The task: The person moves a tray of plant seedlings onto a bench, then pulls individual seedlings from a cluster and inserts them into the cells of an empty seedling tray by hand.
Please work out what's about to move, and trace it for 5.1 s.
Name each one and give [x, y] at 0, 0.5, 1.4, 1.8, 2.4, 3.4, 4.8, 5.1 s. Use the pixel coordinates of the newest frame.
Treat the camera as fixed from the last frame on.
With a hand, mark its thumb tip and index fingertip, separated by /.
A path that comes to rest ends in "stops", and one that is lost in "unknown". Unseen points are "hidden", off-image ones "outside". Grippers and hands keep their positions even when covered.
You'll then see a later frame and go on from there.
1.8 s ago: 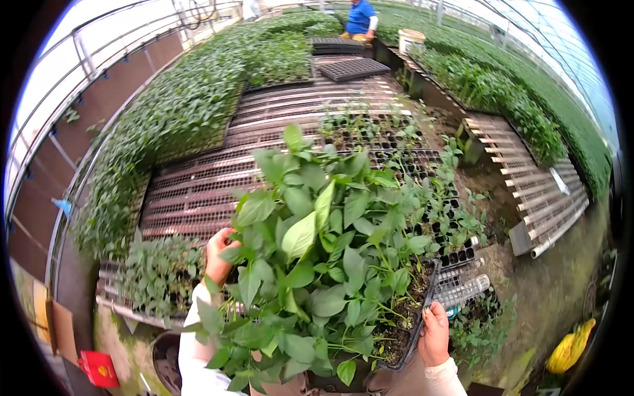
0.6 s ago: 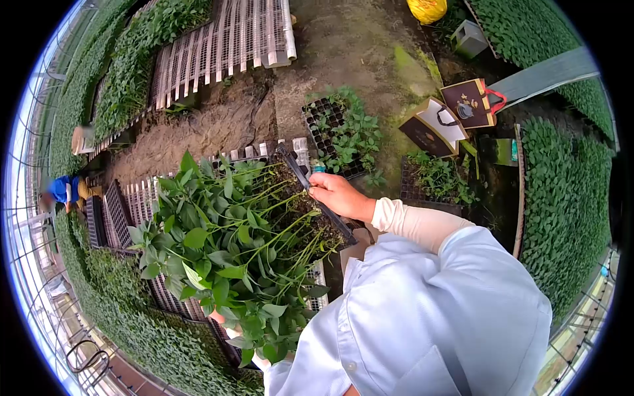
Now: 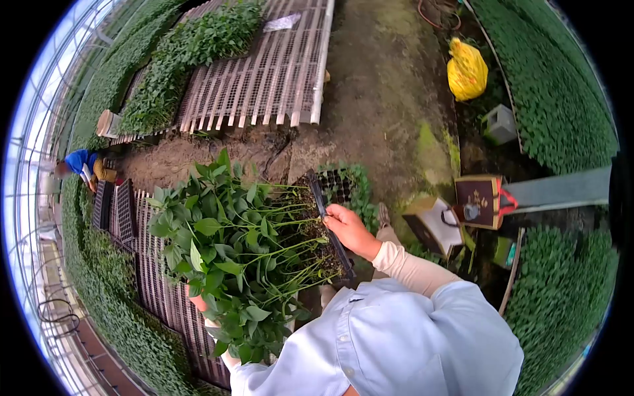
black tray of tall leafy seedlings: [253, 252] [284, 96] [277, 20] [278, 13] [269, 12] [261, 16] stops
left hand: [210, 279]/[205, 273] [213, 179]/[209, 173] [250, 78]/[247, 79] [269, 50]/[267, 51] [262, 41]/[260, 44] [292, 56]/[293, 58] [443, 127]/[441, 130] [441, 133]/[440, 137]
right hand: [324, 220]/[327, 220] [368, 57]/[366, 59] [311, 7]/[312, 8] [298, 6]/[298, 7] [281, 5]/[282, 6] [319, 9]/[318, 11] [329, 62]/[332, 66] [313, 78]/[316, 81]

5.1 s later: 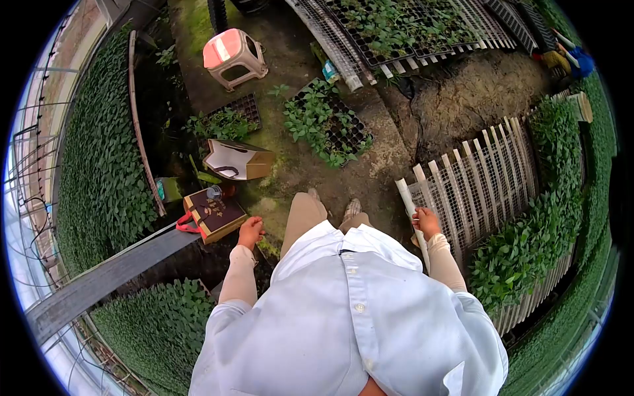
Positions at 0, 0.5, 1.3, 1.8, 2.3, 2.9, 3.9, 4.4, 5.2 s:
left hand: [261, 222]/[262, 219] [213, 172]/[216, 170] [176, 107]/[179, 107] [204, 23]/[206, 25] outside outside outside outside outside
right hand: [418, 210]/[414, 210] [353, 135]/[350, 137] [296, 40]/[296, 44] outside outside outside outside outside outside

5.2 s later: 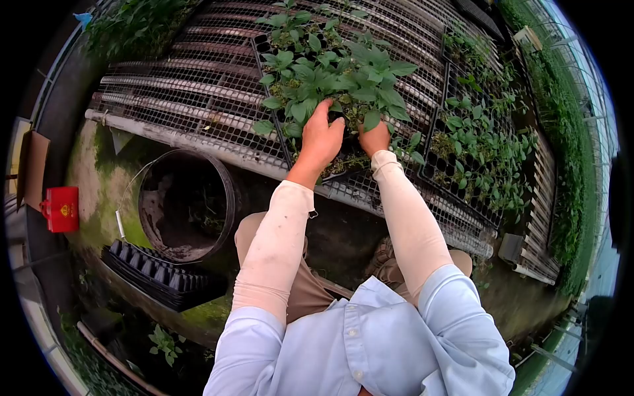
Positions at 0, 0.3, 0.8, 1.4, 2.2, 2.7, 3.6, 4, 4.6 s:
bunch of seedlings with soil plugs: [367, 89] [362, 91] [385, 96] [308, 92] [278, 91] [333, 86] [219, 85] [238, 66] [240, 66]
left hand: [341, 120]/[329, 105] [335, 112]/[327, 101] [349, 125]/[347, 112] [303, 93]/[311, 84] [272, 87]/[277, 76] [313, 94]/[313, 85] [218, 82]/[224, 66] [226, 77]/[235, 61] [240, 69]/[246, 55]
right hand: [360, 121]/[364, 120] [355, 115]/[359, 114] [358, 110]/[362, 112] [375, 103]/[370, 96] [340, 110]/[341, 108] [338, 101]/[338, 92] [388, 42]/[384, 39] [337, 43]/[337, 37] [369, 10]/[368, 10]

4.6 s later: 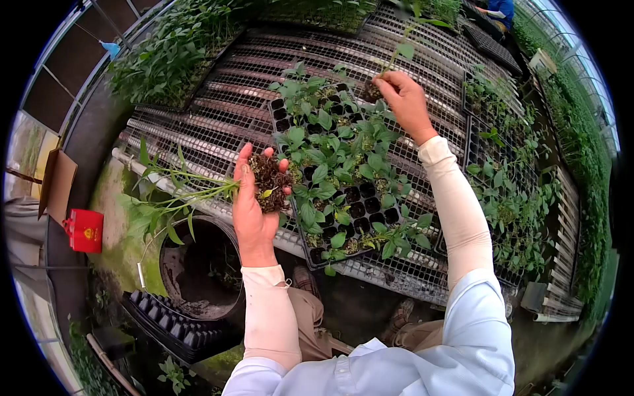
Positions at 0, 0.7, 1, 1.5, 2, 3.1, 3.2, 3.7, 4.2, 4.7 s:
black tray of sparse small seedlings: [337, 173] [337, 173] [337, 173] [337, 173] [343, 187] [407, 265] [410, 280] [410, 294] [414, 293] [354, 316]
bunch of seedlings with soil plugs: [233, 188] [212, 227] [190, 225] [193, 224] [194, 227] [238, 205] [248, 202] [308, 187] [307, 185] [197, 267]
left hand: [241, 171]/[249, 150] [225, 185]/[243, 162] [189, 202]/[204, 174] [198, 195]/[205, 177] [193, 201]/[209, 185] [262, 191]/[272, 190] [273, 195]/[280, 193] [327, 200]/[327, 196] [328, 202]/[323, 202] [237, 281]/[233, 274]
right hand: [379, 82]/[379, 80] [288, 268]/[279, 247] [379, 307]/[372, 301] [374, 271]/[372, 265] [372, 248]/[369, 248] [417, 304]/[412, 301] [421, 314]/[416, 312] [449, 342]/[445, 340] [458, 333]/[454, 333] [417, 355]/[415, 356]

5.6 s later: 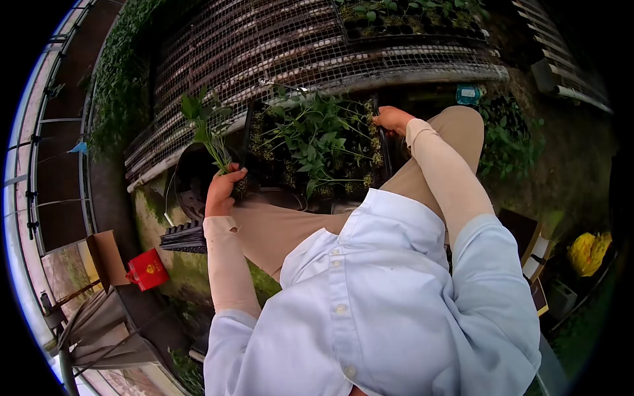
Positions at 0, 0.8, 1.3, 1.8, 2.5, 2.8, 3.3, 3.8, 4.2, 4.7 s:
black tray of sparse small seedlings: [315, 148] [329, 127] [340, 108] [349, 116] stops
bunch of seedlings with soil plugs: [220, 158] [259, 179] [257, 149] [268, 152] [229, 142] [175, 166] [177, 308] [178, 284] [184, 282] [190, 314]
empty black cell tray: hidden hidden hidden hidden hidden hidden [172, 255] [186, 251] [192, 272] [187, 256]
stack of black cell trays: [184, 239] [184, 239] [184, 239] [184, 239] [184, 239] [184, 239] [184, 239] [184, 239] [205, 274] [218, 286]
left hand: [243, 169]/[238, 167] [284, 174]/[279, 174] [274, 144]/[272, 142] [286, 148]/[284, 144] [249, 125]/[249, 121] [180, 145]/[179, 141] [174, 291]/[174, 287] [186, 277]/[182, 267] [196, 293]/[187, 279] [204, 317]/[198, 305]
right hand: [372, 119]/[377, 120] [377, 98]/[380, 96] [380, 88]/[387, 79] [391, 105]/[396, 98] [319, 134]/[317, 136] [299, 127]/[295, 128] [182, 239]/[180, 237] [191, 243]/[195, 238] [195, 268]/[201, 264] [185, 256]/[189, 248]

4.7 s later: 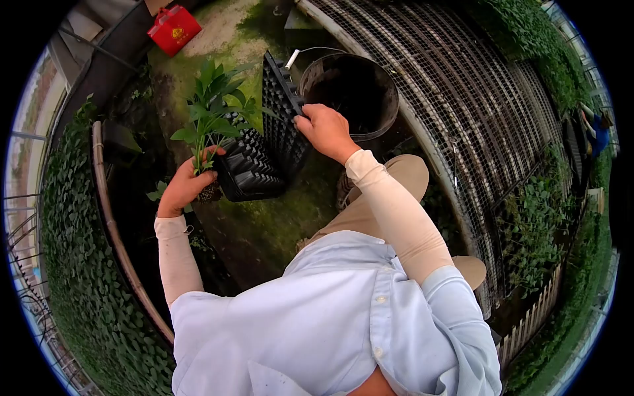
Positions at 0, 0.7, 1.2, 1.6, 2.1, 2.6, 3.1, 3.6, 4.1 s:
bunch of seedlings with soil plugs: [202, 148] [311, 89] [327, 74] [467, 119] [495, 136] [493, 119] [487, 110] [495, 110] [502, 119]
empty black cell tray: [285, 114] [492, 86] [492, 150] [489, 164] [484, 160] stops
stack of black cell trays: [243, 158] [287, 131] [299, 139] [291, 115] stops
left hand: [213, 176]/[223, 156] [303, 117]/[313, 105] [335, 104]/[343, 94] [469, 138]/[474, 139] [498, 152]/[500, 153] [499, 126]/[496, 137] [493, 123]/[494, 121] [499, 124]/[501, 122] [499, 133]/[499, 125]
right hand: [299, 120]/[310, 121] [506, 150]/[499, 148] [467, 179]/[462, 176] [458, 187]/[453, 182] [506, 170]/[503, 165] [492, 140]/[493, 137] [528, 144]/[526, 145] [521, 142]/[522, 144] [507, 131]/[504, 129]

